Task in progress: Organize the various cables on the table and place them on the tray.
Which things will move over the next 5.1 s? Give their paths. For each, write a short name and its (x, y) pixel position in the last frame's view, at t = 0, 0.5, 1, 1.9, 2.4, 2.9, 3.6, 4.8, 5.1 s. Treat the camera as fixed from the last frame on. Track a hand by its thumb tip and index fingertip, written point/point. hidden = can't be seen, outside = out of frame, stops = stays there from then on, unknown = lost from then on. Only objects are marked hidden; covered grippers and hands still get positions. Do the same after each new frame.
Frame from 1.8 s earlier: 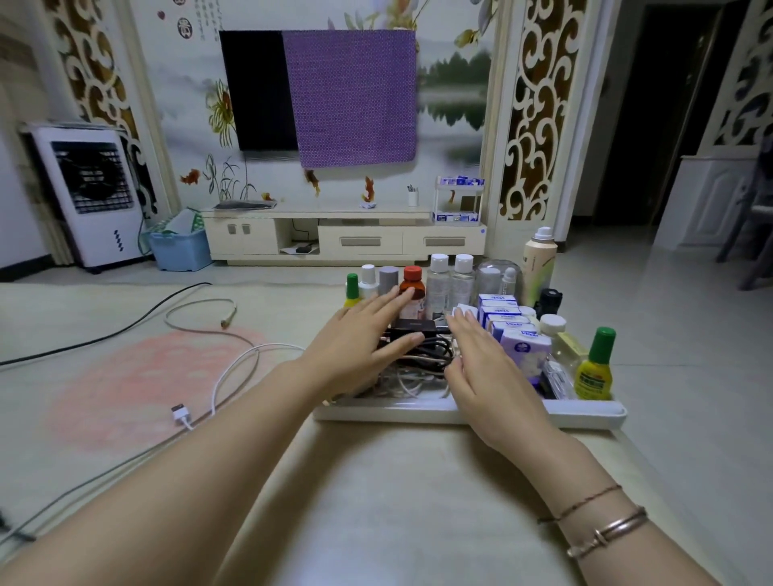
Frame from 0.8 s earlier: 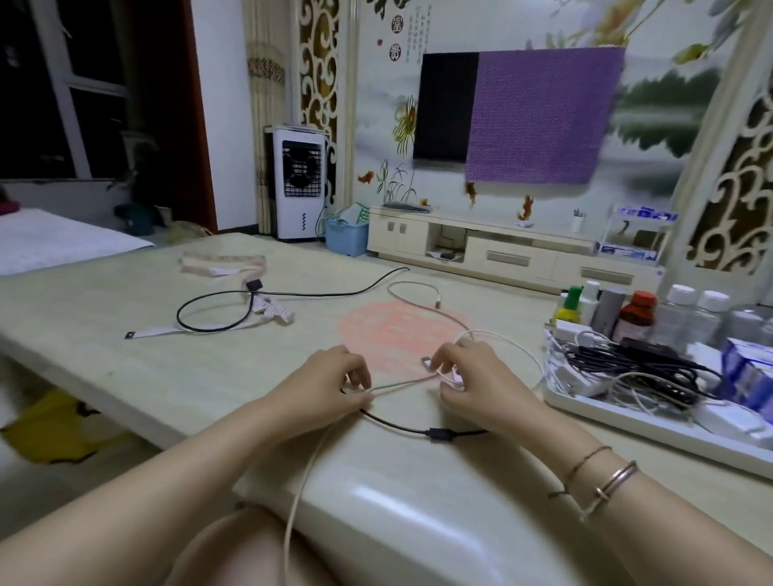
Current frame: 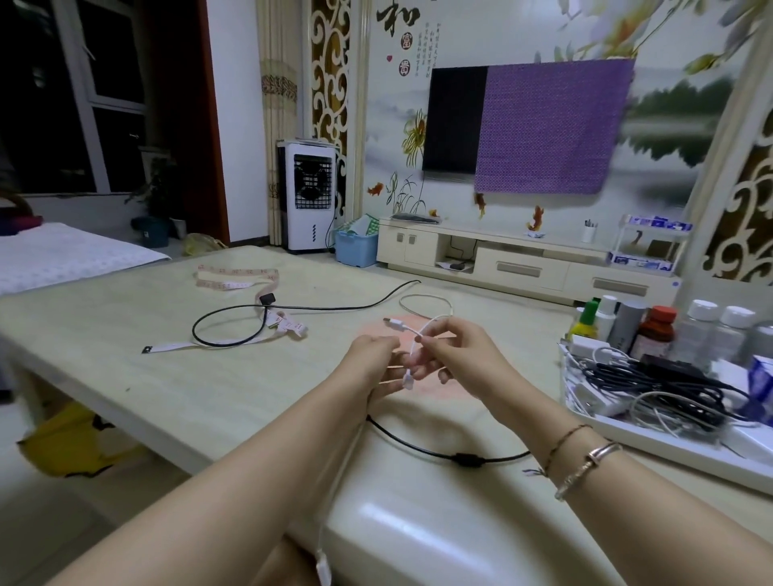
white USB cable: (418, 336) (564, 313) (639, 263) (606, 312) (697, 351) (689, 324) (677, 345) (665, 341) (666, 333)
beige USB cable: (348, 447) (393, 400) (421, 351) (440, 344) stops
left hand: (396, 343)/(407, 346) (492, 309)/(499, 315) (606, 280)/(601, 287) (544, 280)/(574, 286) (734, 344)/(720, 381) (649, 311)/(665, 302) (645, 345)/(682, 318) (639, 348)/(652, 348) (615, 343)/(634, 322)
right hand: (423, 337)/(424, 340) (567, 315)/(572, 310) (673, 269)/(667, 267) (630, 350)/(612, 363) (738, 311)/(703, 318) (714, 326)/(714, 324) (707, 358)/(700, 356) (707, 359)/(699, 357) (710, 344)/(700, 338)

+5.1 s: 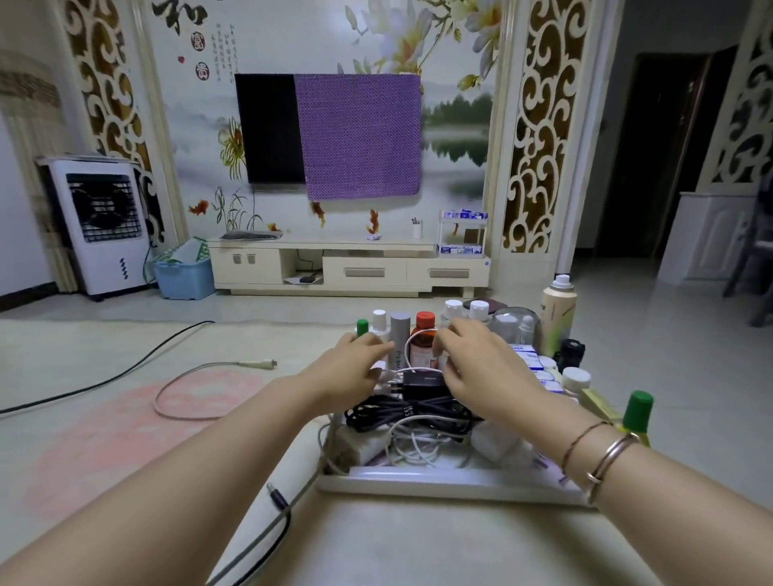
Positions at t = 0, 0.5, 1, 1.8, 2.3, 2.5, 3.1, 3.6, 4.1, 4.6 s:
beige USB cable: (199, 418) (199, 418) (278, 512) (197, 264) (333, 252) (365, 259) (354, 324) (371, 241) (416, 362) (391, 344)
left hand: (379, 366)/(397, 337) (224, 504)/(219, 500) outside (185, 388)/(181, 341) (406, 415)/(399, 387) (404, 410)/(380, 443) (359, 382)/(277, 412) (269, 234)/(249, 301) (327, 286)/(341, 323) (389, 351)/(356, 391)
right hand: (444, 353)/(439, 348) (263, 505)/(225, 496) (273, 472)/(284, 464) (129, 253)/(140, 260) (288, 207)/(251, 173) (378, 225)/(333, 216) (386, 433)/(362, 343) (410, 355)/(408, 361) (348, 450)/(354, 446) (410, 344)/(403, 346)

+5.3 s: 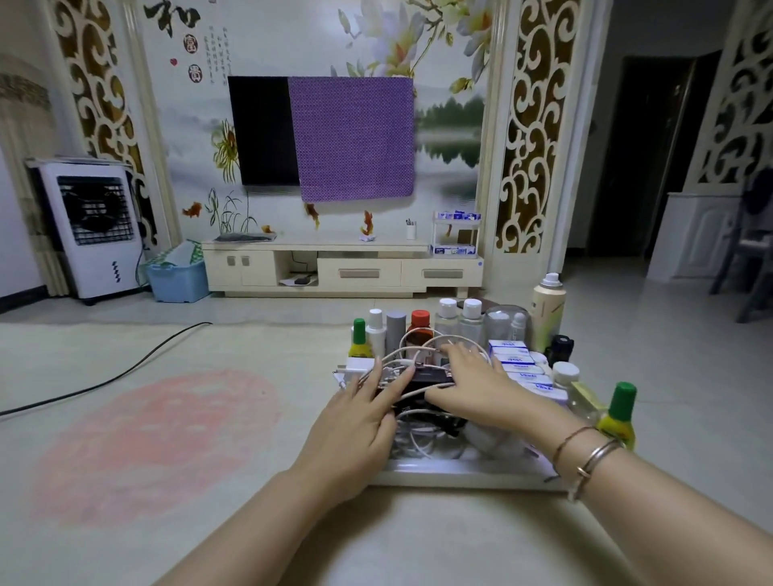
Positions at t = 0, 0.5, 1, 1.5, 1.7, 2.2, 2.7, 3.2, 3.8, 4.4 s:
beige USB cable: (417, 375) (415, 377) (404, 388) stops
short black adapter cable: outside outside outside outside outside (371, 390) (464, 474) (461, 475) (430, 495) (430, 495)
left hand: (393, 406)/(418, 361) (403, 400)/(405, 352) (195, 418)/(207, 393) outside outside (334, 374)/(331, 382) (412, 455)/(415, 462) (410, 449)/(417, 450) (74, 468)/(103, 463) outside
right hand: (427, 388)/(436, 350) (443, 356)/(439, 350) (268, 411)/(259, 382) outside outside (428, 375)/(442, 388) (506, 434)/(498, 434) (530, 433)/(499, 403) (228, 432)/(208, 424) (40, 416)/(26, 389)

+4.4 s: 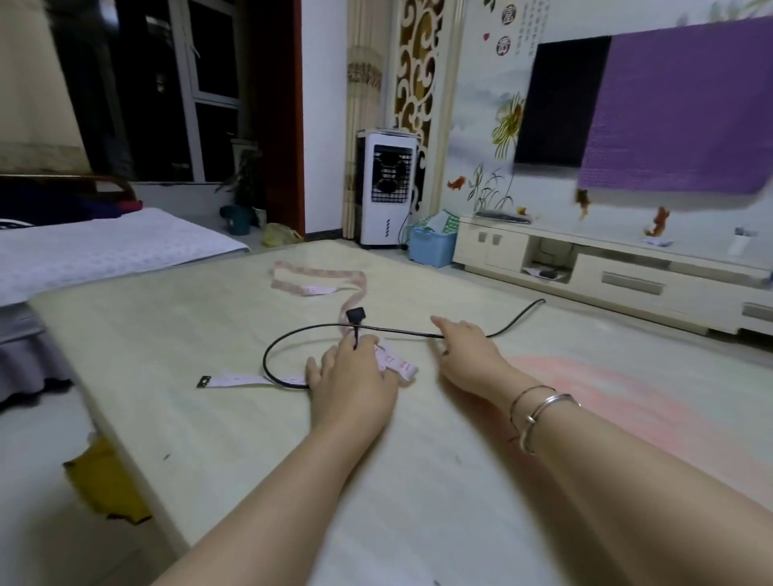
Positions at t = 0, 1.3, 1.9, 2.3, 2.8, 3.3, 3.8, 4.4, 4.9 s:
black power cord with plug: (356, 326) hidden outside outside hidden hidden hidden outside outside
pale pink measuring tape: (350, 314) (458, 414) (486, 402) stops
left hand: (386, 363)/(376, 338) outside outside outside outside unknown

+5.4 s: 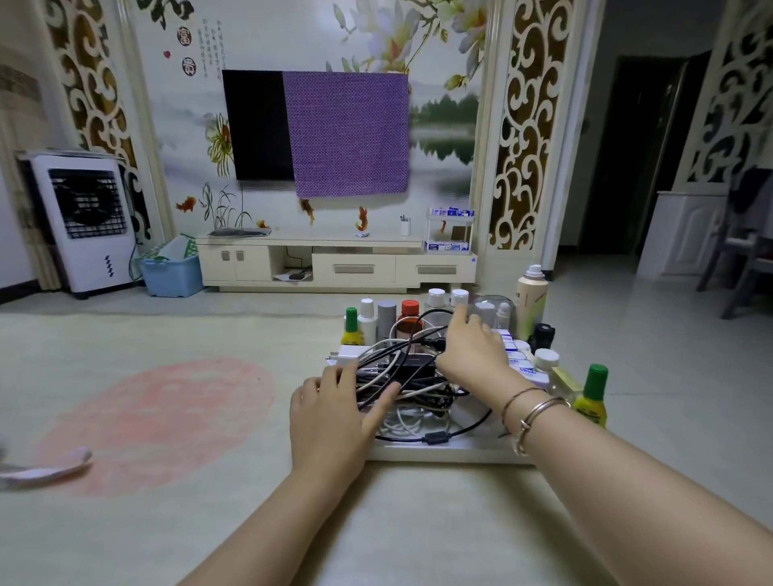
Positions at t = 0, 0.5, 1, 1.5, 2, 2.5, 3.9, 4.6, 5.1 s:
black power cord with plug: (405, 356) (397, 382) (390, 335) (340, 380) (255, 579) (259, 528) outside (93, 395) (52, 449)
left hand: (392, 385)/(358, 359) (374, 351)/(358, 353) (328, 305)/(343, 312) (295, 340)/(319, 354) (182, 409)/(209, 422) (144, 384)/(173, 400) (81, 479)/(125, 464) (100, 393)/(76, 430) (124, 368)/(144, 390)
right hand: (449, 354)/(460, 312) (443, 354)/(407, 308) (445, 289)/(434, 287) (425, 350)/(394, 356) (288, 440)/(289, 386) (315, 311)/(296, 307) outside/(241, 572) (204, 359)/(214, 378) (111, 418)/(134, 428)

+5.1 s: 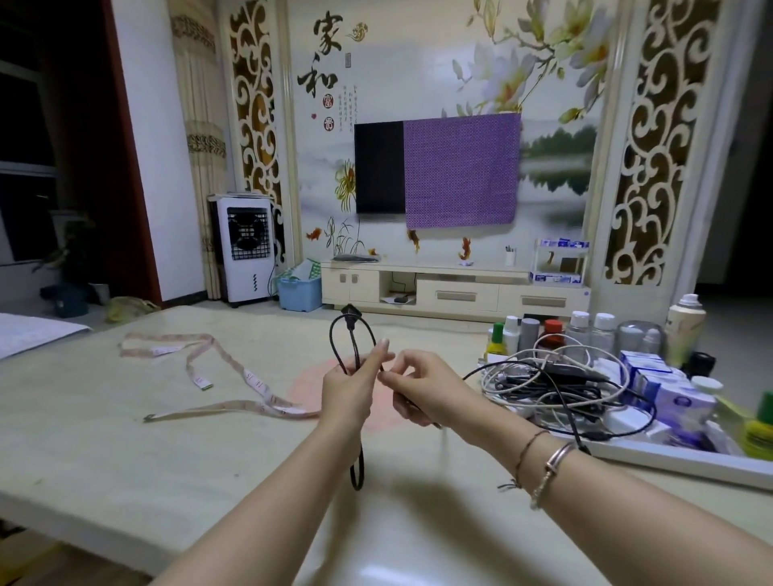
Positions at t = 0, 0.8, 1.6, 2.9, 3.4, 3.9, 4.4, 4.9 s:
black power cord with plug: (359, 381) (364, 372) (365, 334) (523, 397) (534, 407) (578, 347) (572, 374) (571, 379)
left hand: (388, 339)/(394, 356) (412, 346)/(379, 361) (368, 315)/(373, 341) (578, 410)/(550, 404) (598, 442)/(584, 438) (561, 350)/(559, 338) (574, 379)/(579, 352) (568, 357)/(570, 333)
right hand: (382, 369)/(397, 377) (406, 338)/(396, 338) (485, 304)/(496, 321) (565, 404)/(553, 309) (580, 390)/(566, 363) (604, 348)/(589, 327) (582, 386)/(577, 342) (591, 381)/(586, 347)

